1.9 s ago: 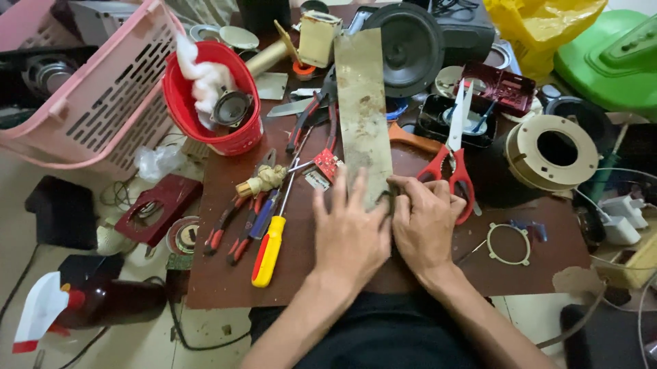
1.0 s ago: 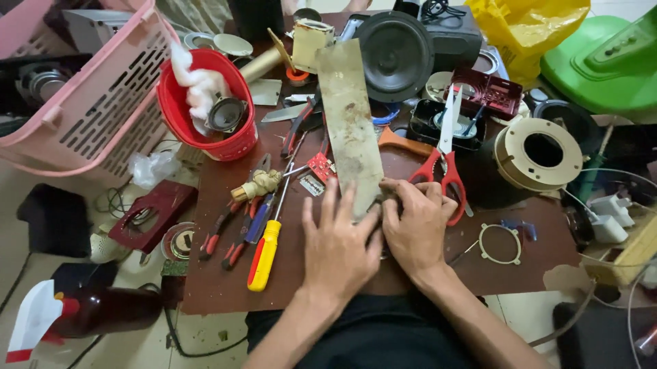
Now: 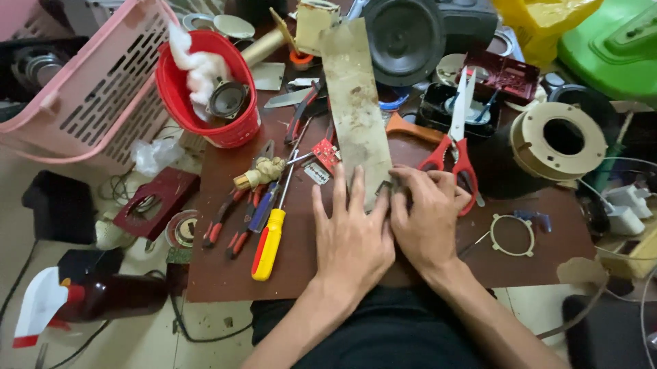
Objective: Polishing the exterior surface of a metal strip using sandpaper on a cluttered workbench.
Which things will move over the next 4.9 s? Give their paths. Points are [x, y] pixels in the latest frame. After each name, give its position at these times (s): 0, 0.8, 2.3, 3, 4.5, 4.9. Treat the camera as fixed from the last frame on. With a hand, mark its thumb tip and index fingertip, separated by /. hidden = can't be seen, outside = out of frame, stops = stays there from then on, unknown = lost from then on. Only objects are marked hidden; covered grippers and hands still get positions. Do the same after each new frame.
stained beige sandpaper strip: [356, 111] [365, 106] [354, 140] [363, 138] [343, 154] [343, 154]
folded silver metal strip: hidden hidden [376, 275] [376, 275] [360, 269] [359, 264]
small dark metal blade piece: [385, 188] [392, 187] [364, 196] [366, 161] [324, 193] [324, 193]
left hand: [389, 221]/[389, 190] [397, 221]/[397, 191] [370, 231]/[367, 199] [375, 196]/[368, 164] [359, 280]/[339, 257] [358, 268]/[336, 256]
right hand: [400, 193]/[389, 171] [407, 209]/[405, 186] [379, 209]/[375, 187] [384, 212]/[377, 187] [368, 285]/[383, 262] [376, 274]/[382, 264]

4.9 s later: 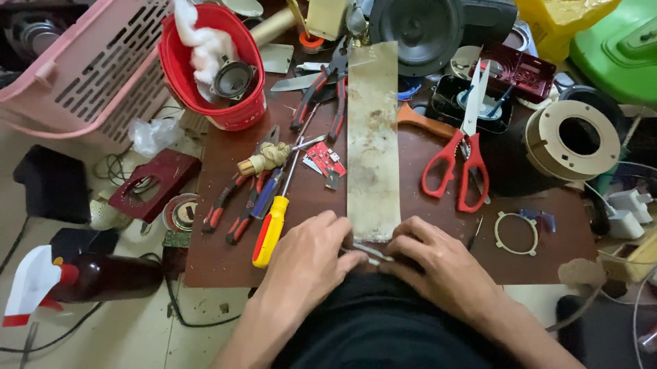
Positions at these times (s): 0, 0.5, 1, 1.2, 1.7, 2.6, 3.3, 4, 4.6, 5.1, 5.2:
stained beige sandpaper strip: [373, 141] [373, 141] [373, 141] [373, 141] [372, 120] [402, 130] [403, 126] [376, 130] [381, 130] stops
folded silver metal strip: [368, 254] [354, 234] [353, 197] [341, 184] [335, 169] [328, 162] [331, 165] [365, 166] [377, 179] [371, 169] [382, 183]
left hand: [363, 259]/[341, 245] [344, 236]/[324, 229] [351, 197]/[324, 175] [343, 182]/[347, 181] [332, 174]/[340, 183] [325, 172]/[335, 175] [329, 175]/[339, 178] [364, 167]/[359, 174] [366, 189]/[364, 191] [362, 177]/[357, 177] [367, 194]/[366, 196]
right hand: [382, 265]/[389, 256] [379, 245]/[394, 238] [384, 220]/[389, 228] [366, 222]/[372, 223] [346, 215]/[380, 170] [401, 189]/[394, 174] [406, 191]/[403, 170] [374, 202]/[383, 176] [376, 212]/[387, 197] stops

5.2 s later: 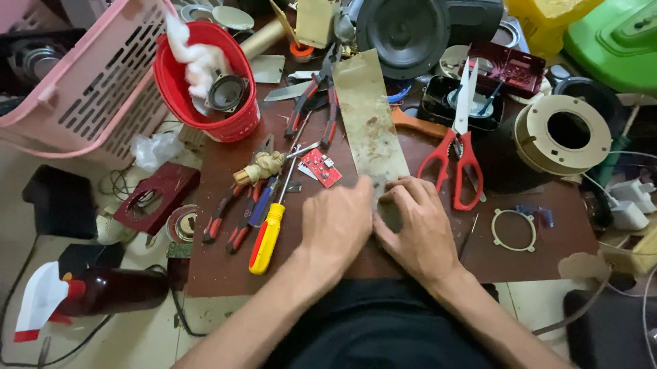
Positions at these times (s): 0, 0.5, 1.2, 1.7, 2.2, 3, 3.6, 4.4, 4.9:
stained beige sandpaper strip: [371, 135] [372, 137] [370, 136] [370, 137] [370, 138] [370, 151] [363, 155] stops
folded silver metal strip: [372, 188] [358, 173] [355, 177] [349, 168] [379, 189] [356, 183] [356, 195] [363, 224] [363, 223]
left hand: [360, 199]/[361, 201] [353, 177]/[345, 182] [353, 183]/[345, 187] [344, 175]/[339, 177] [371, 198]/[366, 201] [364, 187]/[361, 183] [361, 184]/[366, 180] [369, 211]/[377, 199] [368, 210]/[378, 197]
right hand: [373, 213]/[383, 201] [370, 213]/[383, 202] [369, 213]/[382, 202] [369, 212]/[383, 202] [372, 216]/[384, 204] [385, 197]/[380, 197] [364, 215]/[373, 183] [374, 220]/[377, 187] [374, 221]/[375, 187]

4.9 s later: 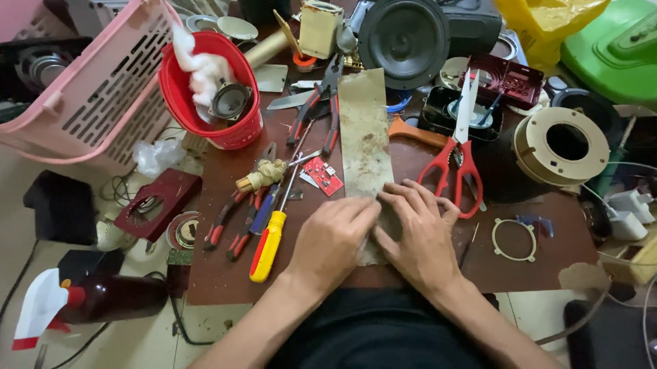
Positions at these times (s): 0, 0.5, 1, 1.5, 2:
folded silver metal strip: [366, 234] [369, 211] [376, 206] [373, 208] [383, 188]
left hand: [372, 220]/[381, 207] [367, 197]/[379, 185] [374, 195]/[385, 185] [371, 200]/[386, 182] [372, 185]/[385, 175]
right hand: [377, 231]/[378, 197] [372, 231]/[379, 196] [374, 229]/[381, 201] [372, 227]/[381, 205] [377, 221]/[388, 209]

